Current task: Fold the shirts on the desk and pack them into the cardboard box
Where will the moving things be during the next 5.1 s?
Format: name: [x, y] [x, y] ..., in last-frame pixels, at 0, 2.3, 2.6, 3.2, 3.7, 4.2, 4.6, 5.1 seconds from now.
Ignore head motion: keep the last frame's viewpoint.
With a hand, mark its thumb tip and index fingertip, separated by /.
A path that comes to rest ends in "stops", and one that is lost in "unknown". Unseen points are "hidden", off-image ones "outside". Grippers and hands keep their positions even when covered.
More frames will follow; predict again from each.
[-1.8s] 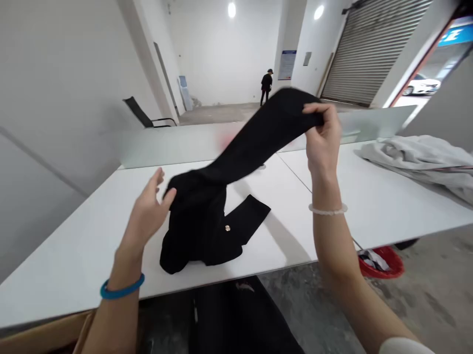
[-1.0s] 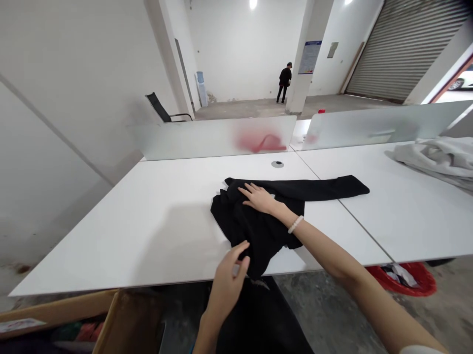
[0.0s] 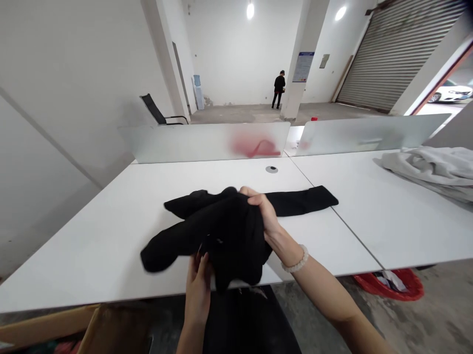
black buttoned shirt: [233, 234] [244, 210] [249, 225] [257, 223] [249, 233] [250, 228] [257, 229] [262, 233]
left hand: [207, 254]/[202, 244] [166, 151]/[156, 142] [188, 225]/[182, 217] [192, 214]/[196, 207] [261, 286]/[266, 268] [212, 259]/[209, 240] [177, 256]/[179, 240] [198, 261]/[196, 249]

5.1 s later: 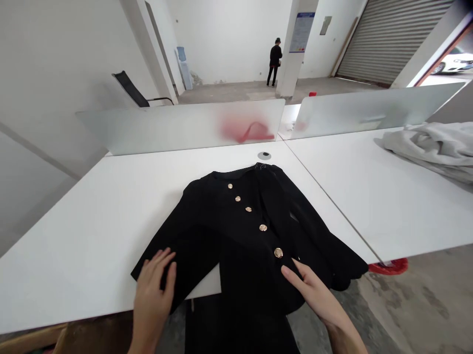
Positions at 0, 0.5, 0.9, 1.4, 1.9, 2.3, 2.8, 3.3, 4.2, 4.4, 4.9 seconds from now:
black buttoned shirt: [250, 232] [248, 229] [247, 232] [240, 232] [233, 216] [229, 219] [224, 218] [227, 221] [227, 225] [228, 229] [230, 231]
left hand: [178, 268]/[177, 253] [145, 259]/[146, 247] [88, 261]/[79, 245] [227, 204]/[223, 193] [220, 183]/[217, 174] [209, 184]/[208, 176] [265, 196]/[268, 184] [256, 197]/[252, 180] [226, 183]/[230, 183] [225, 187]/[227, 180] [224, 188]/[226, 180]
right hand: [280, 266]/[270, 265] [293, 243]/[287, 244] [284, 276]/[279, 286] outside/[232, 315] [259, 289]/[255, 295] [306, 270]/[306, 253] [308, 269]/[301, 259] [232, 277]/[225, 263] [298, 271]/[284, 262] [305, 271]/[294, 266] [302, 275]/[286, 253]

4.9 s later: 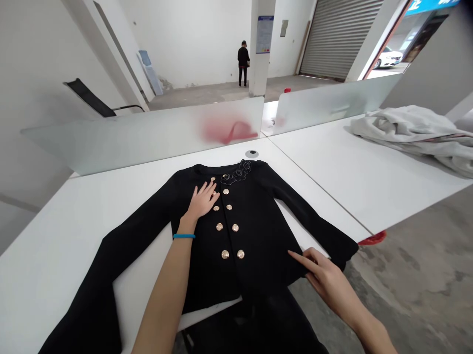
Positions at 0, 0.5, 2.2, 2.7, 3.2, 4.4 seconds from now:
black buttoned shirt: [233, 236] [231, 237] [231, 247] [233, 246] [236, 246] [233, 231]
left hand: [218, 194]/[218, 184] [220, 191]/[222, 187] [231, 194]/[235, 194] [237, 202]/[234, 208] unknown
right hand: [312, 265]/[293, 247] [362, 238]/[362, 236] [279, 211]/[271, 206] [274, 182]/[268, 171] [246, 175]/[249, 166] [250, 173]/[251, 167]

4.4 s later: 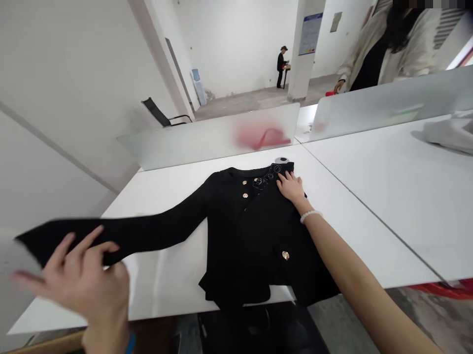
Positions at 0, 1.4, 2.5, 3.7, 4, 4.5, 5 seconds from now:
black buttoned shirt: [255, 236] [255, 233] [258, 236] [267, 278] [263, 220] [255, 217] [254, 216]
right hand: [278, 181]/[279, 174] [299, 250]/[311, 254] [348, 254]/[344, 242] [449, 280]/[378, 267] [318, 194]/[311, 182] [282, 230]/[281, 212] [307, 233]/[296, 222]

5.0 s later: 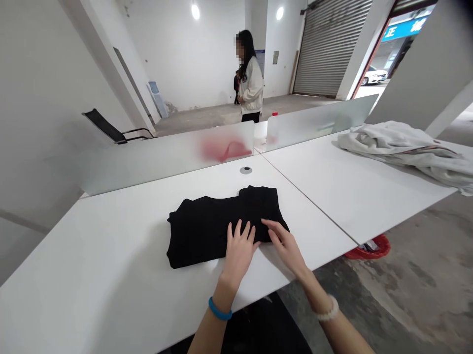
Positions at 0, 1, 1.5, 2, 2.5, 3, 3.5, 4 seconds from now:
black buttoned shirt: [224, 225] [248, 242] [245, 239] [203, 256] [196, 262] [209, 279] [238, 284] [199, 336]
left hand: [260, 241]/[256, 226] [256, 245]/[248, 229] [256, 241]/[248, 228] [167, 273]/[174, 260] [184, 273]/[177, 267] [186, 296]/[177, 281] [211, 300]/[204, 283] outside/[122, 348]
right hand: [269, 231]/[261, 224] [287, 235]/[287, 226] [286, 231]/[280, 224] [194, 307]/[183, 268] [209, 270]/[200, 252] [237, 259]/[235, 236] [254, 264]/[253, 230] [212, 306]/[211, 268]

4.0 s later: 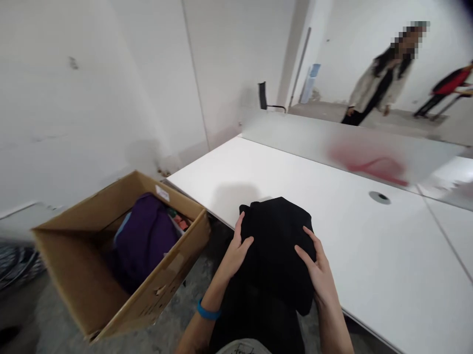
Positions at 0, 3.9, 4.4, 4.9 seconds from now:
black buttoned shirt: [277, 248] [405, 192] outside hidden
stack of folded clothes: [146, 236] [351, 218] [423, 271] hidden
left hand: [250, 236]/[243, 212] [259, 214]/[263, 212] [315, 248]/[323, 249] [320, 251]/[330, 249]
right hand: [296, 244]/[302, 227] outside/[466, 217] outside unknown

